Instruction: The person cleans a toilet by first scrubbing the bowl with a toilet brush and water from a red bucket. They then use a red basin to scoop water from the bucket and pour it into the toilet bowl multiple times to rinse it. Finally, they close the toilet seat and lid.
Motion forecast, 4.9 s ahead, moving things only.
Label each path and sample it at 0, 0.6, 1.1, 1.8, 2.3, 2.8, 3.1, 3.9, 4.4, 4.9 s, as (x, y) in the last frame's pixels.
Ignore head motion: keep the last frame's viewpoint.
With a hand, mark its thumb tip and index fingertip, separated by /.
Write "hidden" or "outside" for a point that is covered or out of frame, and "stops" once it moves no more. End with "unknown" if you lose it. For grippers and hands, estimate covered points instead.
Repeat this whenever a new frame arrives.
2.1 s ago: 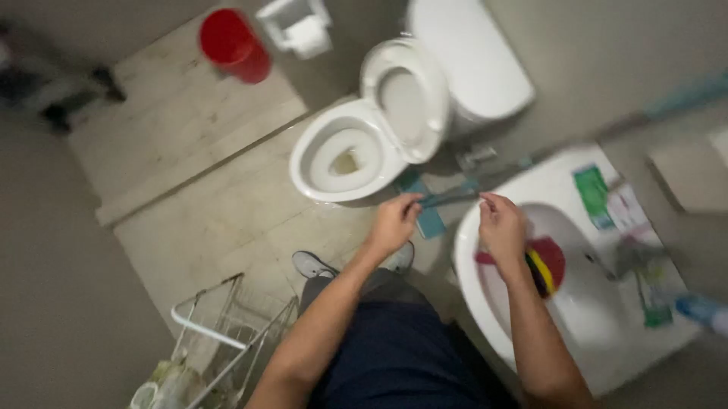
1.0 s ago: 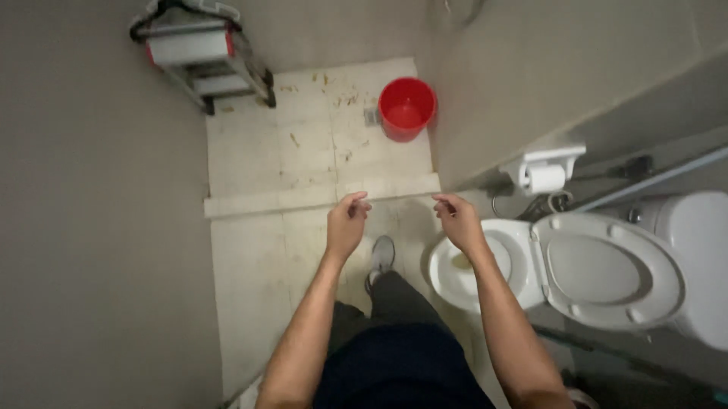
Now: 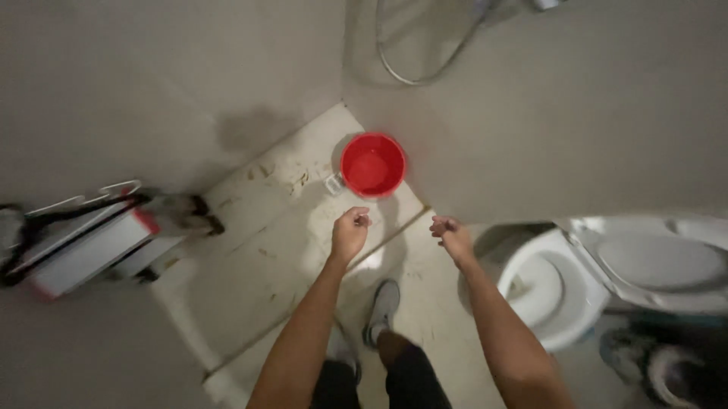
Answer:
red plastic bucket: (373, 165) (384, 149) (387, 155) (386, 223) (485, 277) (583, 369) outside outside outside outside
left hand: (365, 217)/(367, 210) (369, 169)/(355, 159) (363, 166)/(364, 159) (358, 235)/(354, 231) (464, 289)/(465, 277) (569, 379)/(568, 366) outside outside outside outside
right hand: (438, 222)/(433, 219) (410, 175)/(416, 174) (412, 173)/(414, 174) (423, 248)/(429, 245) (545, 335)/(544, 334) outside outside outside outside outside

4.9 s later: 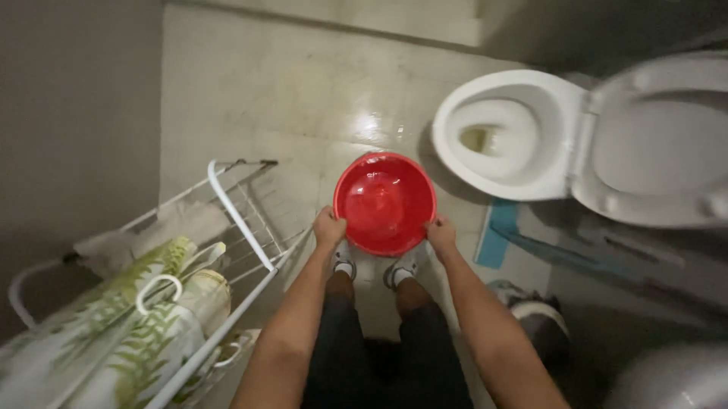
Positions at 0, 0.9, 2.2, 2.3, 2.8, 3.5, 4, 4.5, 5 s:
red plastic bucket: (384, 203) (370, 122) (383, 130) stops
white toilet brush with gray head: (628, 244) (628, 244) (628, 244) (628, 244) (672, 121) (648, 130) (497, 164) (319, 73) (279, 43)
left hand: (338, 219)/(337, 218) (340, 141)/(337, 138) (534, 151)/(536, 144) (536, 147)/(538, 141) (533, 124)/(541, 124) (518, 148)/(519, 150) (453, 170)/(458, 182) (353, 139)/(359, 142) (320, 125)/(324, 122)
right hand: (425, 222)/(424, 221) (403, 136)/(404, 137) (552, 163)/(555, 159) (554, 152)/(555, 153) (566, 119)/(574, 127) (577, 159)/(580, 158) (462, 218)/(471, 215) (357, 149)/(353, 150) (330, 117)/(337, 115)

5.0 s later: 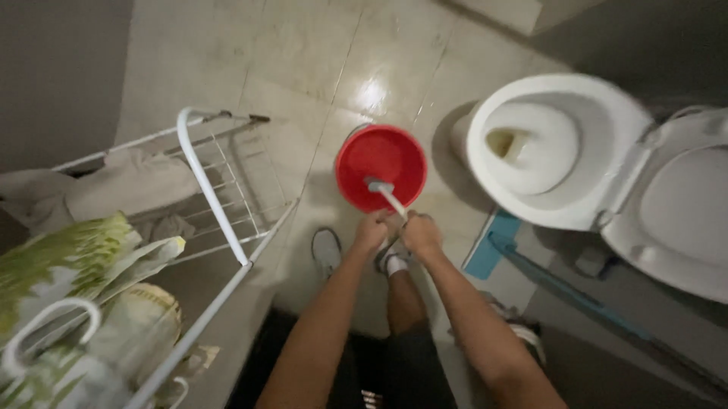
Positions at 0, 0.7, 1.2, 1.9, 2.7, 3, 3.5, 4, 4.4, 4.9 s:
white toilet brush with gray head: (392, 201) (405, 162) (435, 172) (495, 227) (549, 219) (515, 224) (525, 216) (534, 212) (509, 214) (539, 221)
left hand: (385, 219)/(389, 212) (383, 168)/(371, 159) (392, 177)/(383, 167) (452, 231)/(454, 211) (484, 227)/(480, 215) (476, 220)/(472, 209) (472, 222)/(463, 212) (469, 221)/(465, 209) (471, 217)/(466, 207) (475, 222)/(473, 210)
right hand: (404, 224)/(411, 217) (415, 185)/(416, 178) (445, 215)/(449, 203) (480, 254)/(480, 241) (502, 233)/(507, 226) (478, 246)/(488, 238) (487, 233)/(497, 225) (491, 228)/(496, 226) (479, 241)/(486, 232) (507, 248)/(515, 234)

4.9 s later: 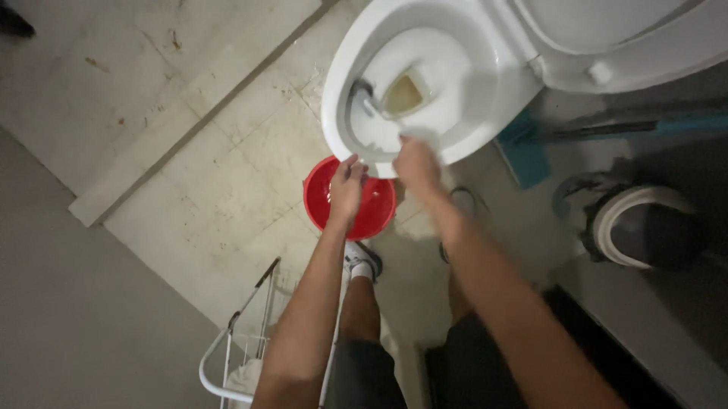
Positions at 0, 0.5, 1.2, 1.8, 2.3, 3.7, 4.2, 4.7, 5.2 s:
white toilet brush with gray head: (379, 115) (435, 70) (438, 76) (419, 74) (371, 127) (370, 190) (354, 226) (351, 199) (326, 215)
left hand: (356, 166)/(356, 158) (360, 163)/(359, 154) (355, 153)/(359, 148) (348, 151)/(358, 148) (351, 156)/(359, 152) (371, 228)/(369, 211) (360, 244)/(360, 241) (358, 225)/(352, 221) (327, 261)/(322, 239)
right hand: (401, 157)/(399, 139) (428, 129)/(433, 115) (437, 126)/(440, 111) (417, 139)/(420, 128) (389, 173)/(392, 151) (409, 245)/(402, 230) (381, 249)/(374, 240) (391, 234)/(386, 226) (397, 249)/(392, 237)

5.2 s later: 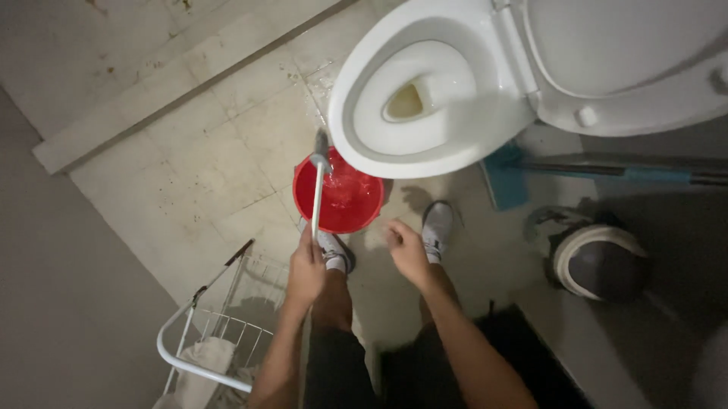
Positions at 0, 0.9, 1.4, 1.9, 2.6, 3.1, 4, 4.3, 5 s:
white toilet brush with gray head: (317, 191) (414, 133) (430, 117) (415, 137) (414, 141) (434, 102) (426, 80) (437, 107) (433, 101)
left hand: (315, 241)/(311, 217) (372, 154)/(385, 143) (394, 138)/(406, 126) (385, 156)/(394, 145) (389, 159)/(395, 153) (412, 130)/(417, 115) (416, 117)/(416, 102) (423, 137)/(424, 123) (420, 134)/(421, 119)
right hand: (388, 234)/(383, 222) (434, 166)/(434, 154) (431, 175)/(428, 162) (431, 169)/(430, 157) (438, 174)/(435, 163) (448, 170)/(446, 159) (445, 178)/(442, 168) (446, 182)/(442, 171) (447, 190)/(445, 180)

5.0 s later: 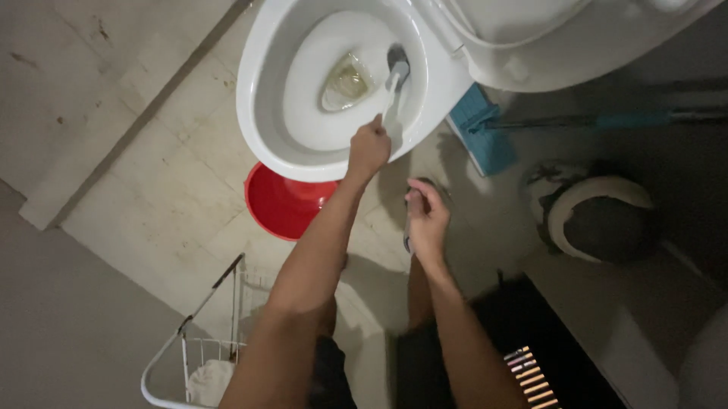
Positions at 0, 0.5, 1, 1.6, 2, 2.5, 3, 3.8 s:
white toilet brush with gray head: (390, 93) (382, 79) (384, 89) (390, 88) (391, 101) (395, 85) (405, 62) (384, 133)
left hand: (382, 133)/(382, 115) (380, 116)/(377, 103) (376, 133)/(376, 112) (375, 125)/(374, 109) (374, 140)/(377, 118) (386, 137)/(386, 113) (396, 128)/(394, 95) (361, 174)/(368, 145)

